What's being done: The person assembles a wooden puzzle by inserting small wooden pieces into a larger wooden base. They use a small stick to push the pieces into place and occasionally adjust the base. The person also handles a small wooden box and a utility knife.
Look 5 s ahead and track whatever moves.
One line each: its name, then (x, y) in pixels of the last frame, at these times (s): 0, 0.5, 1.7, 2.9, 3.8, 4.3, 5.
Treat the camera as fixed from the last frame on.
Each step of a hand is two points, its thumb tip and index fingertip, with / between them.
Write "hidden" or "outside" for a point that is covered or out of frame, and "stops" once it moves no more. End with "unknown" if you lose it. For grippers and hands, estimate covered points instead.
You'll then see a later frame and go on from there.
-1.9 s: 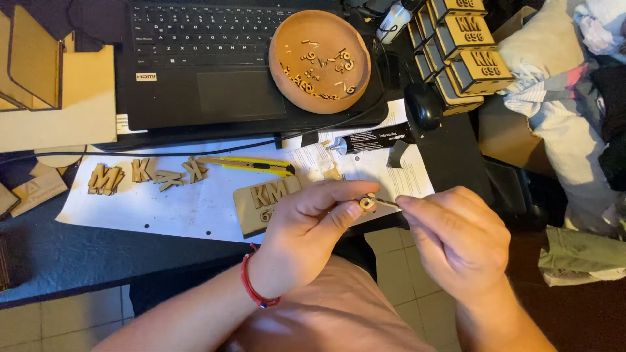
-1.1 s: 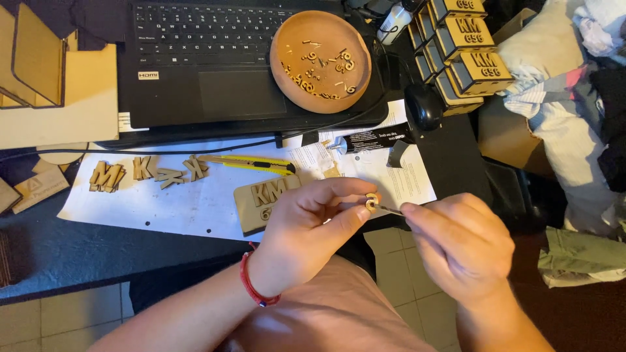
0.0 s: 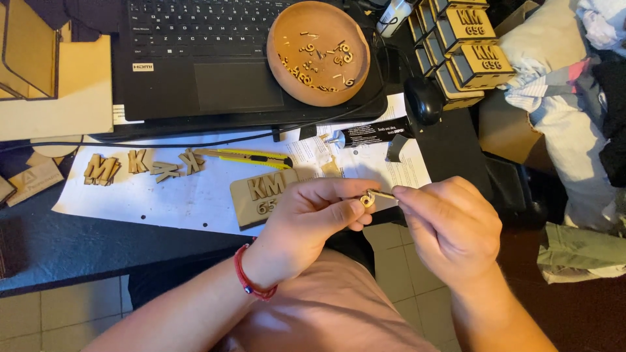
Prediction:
small wooden number 6: (368, 199) (368, 199) (370, 212) (361, 198) (368, 203) (367, 197) (373, 205)
thin wooden stick: (387, 196) (388, 198) (393, 216) (389, 197) (397, 206) (396, 220) (387, 207)
left hand: (360, 204)/(374, 186) (360, 205)/(363, 196) (365, 223)/(371, 200) (351, 197)/(369, 190) (359, 200)/(373, 179) (358, 200)/(374, 182) (370, 214)/(379, 188)
right hand: (404, 199)/(399, 192) (404, 204)/(400, 195) (412, 218)/(406, 212) (406, 197)/(401, 193) (414, 210)/(412, 205) (412, 224)/(405, 214) (401, 214)/(392, 205)

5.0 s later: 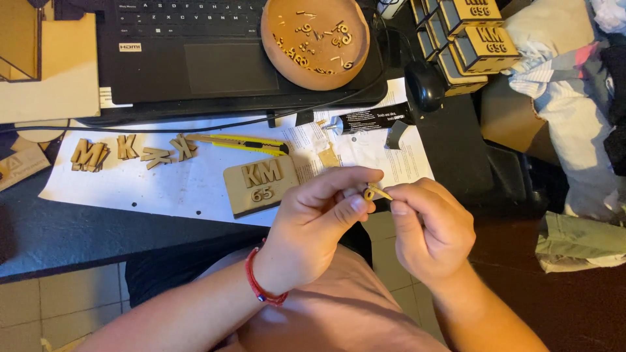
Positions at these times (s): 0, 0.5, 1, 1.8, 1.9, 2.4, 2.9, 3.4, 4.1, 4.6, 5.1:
thin wooden stick: (384, 195) (388, 201) (390, 207) (395, 195) (390, 198) (393, 220) (440, 223) (418, 214) (392, 221) (442, 222) (479, 218)
left hand: (367, 202)/(376, 175) (369, 206)/(376, 182) (372, 207)/(375, 183) (369, 204)/(375, 179) (370, 206)/(374, 180) (367, 204)/(371, 181) (358, 204)/(372, 193) (363, 204)/(374, 182) (360, 214)/(382, 189) (362, 211)/(379, 189) (354, 205)/(374, 180)
right hand: (399, 202)/(390, 193) (402, 207)/(394, 197) (405, 211)/(398, 201) (415, 198)/(408, 192) (408, 201)/(403, 193) (413, 217)/(404, 213) (449, 229)/(448, 214) (435, 227)/(439, 223) (418, 249)/(413, 231) (470, 236)/(478, 233) (457, 225)/(469, 209)

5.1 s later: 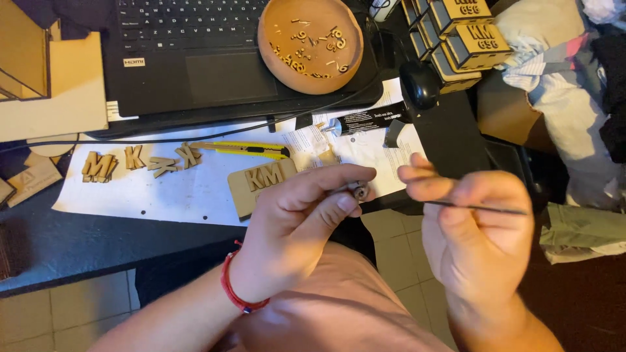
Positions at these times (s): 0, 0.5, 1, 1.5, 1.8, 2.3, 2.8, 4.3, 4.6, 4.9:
small wooden number 6: (360, 192) (367, 195) (367, 193) (362, 193) (362, 194) (360, 197) (356, 194) (366, 204) (362, 199) (363, 199)
thin wooden stick: (471, 206) (420, 214) (412, 192) (414, 198) (410, 206) (407, 213) (449, 216) (428, 217) (435, 214) (443, 217)
left hand: (352, 200)/(370, 175) (360, 203)/(374, 179) (354, 202)/(372, 185) (350, 200)/(367, 181) (354, 202)/(367, 182) (351, 206)/(368, 183) (345, 198)/(368, 180) (357, 209)/(376, 193) (352, 206)/(373, 185) (355, 207)/(374, 183)
right hand: (451, 214)/(462, 199) (402, 213)/(416, 204) (394, 202)/(410, 189) (395, 201)/(413, 196) (388, 204)/(409, 201) (386, 212)/(399, 205) (424, 213)/(427, 202) (399, 215)/(404, 206) (412, 211)/(414, 202) (415, 217)/(432, 206)

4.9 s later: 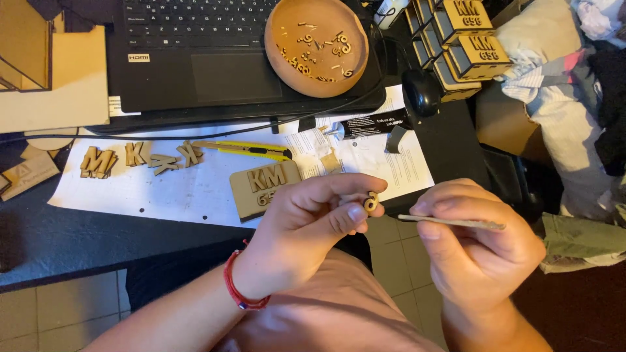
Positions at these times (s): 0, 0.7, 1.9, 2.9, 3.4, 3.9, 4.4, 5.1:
small wooden number 6: (371, 202) (372, 207) (375, 211) hidden hidden hidden (281, 181) (278, 169)
thin wooden stick: (451, 222) (420, 224) (404, 216) (318, 216) (296, 222) (292, 218) (291, 221) (292, 226)
left hand: (363, 210)/(382, 186) (365, 213)/(381, 192) (369, 222)/(379, 196) (275, 198)/(281, 181) (280, 200)/(277, 194) (277, 189)/(283, 178) (270, 184)/(273, 177) (272, 186)/(275, 175)
right hand: (423, 221)/(440, 211) (398, 215)/(407, 218) (399, 223)/(397, 211) (319, 212)/(308, 212) (299, 212)/(290, 206) (296, 208)/(291, 205) (298, 209)/(296, 210) (302, 211)/(297, 216)

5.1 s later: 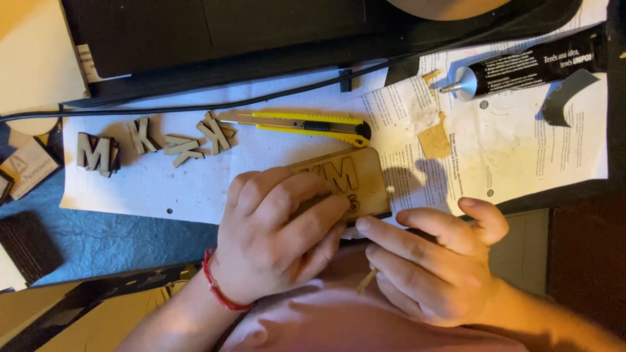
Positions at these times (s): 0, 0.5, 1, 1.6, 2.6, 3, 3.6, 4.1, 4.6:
small wooden number 6: (352, 204) (351, 195) (350, 189) hidden hidden (355, 202) stops
thin wooden stick: (367, 281) (361, 258) (390, 268) (367, 254) (366, 249) (379, 260) (373, 268) (368, 274) hidden
left hand: (339, 225)/(344, 201) (341, 221)/(350, 199) (327, 216)/(338, 197) (334, 207)/(353, 190) (333, 210)/(352, 195) (327, 220)/(348, 208) (255, 238)/(261, 227) (189, 285)/(211, 282) (186, 282)/(212, 279)
right hand: (384, 261)/(375, 255) (377, 240)/(373, 240) (395, 248)/(384, 239) (392, 234)/(378, 235) (400, 223)/(381, 237) (401, 235)/(387, 244) (445, 239)/(423, 232) (376, 288)/(369, 262) (407, 265)/(389, 245)

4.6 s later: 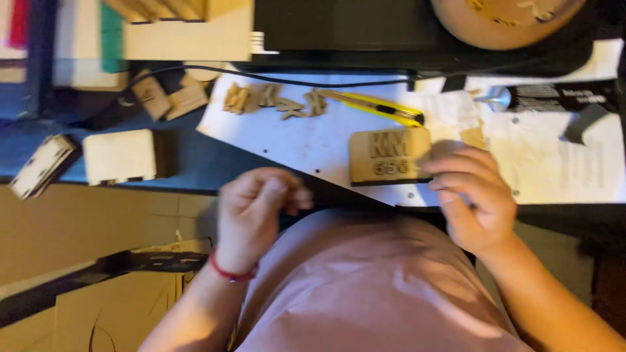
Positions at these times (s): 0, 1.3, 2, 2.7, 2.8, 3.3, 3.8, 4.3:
thin wooden stick: hidden (509, 148) (544, 111) (540, 120) (544, 118) (546, 120) (552, 119) hidden
left hand: (284, 178)/(297, 187) (291, 170)/(292, 196) (307, 153)/(302, 169) (306, 155)/(301, 175) (306, 155)/(301, 172) (305, 156)/(300, 171) (316, 158)/(307, 166) (324, 175)/(318, 174)
right hand: (447, 191)/(432, 190) (522, 160)/(517, 152) (550, 121)/(548, 120) (552, 128)/(546, 129) (553, 127)/(546, 129) (559, 129)/(551, 132) (568, 130)/(560, 133) (596, 138)/(588, 137)

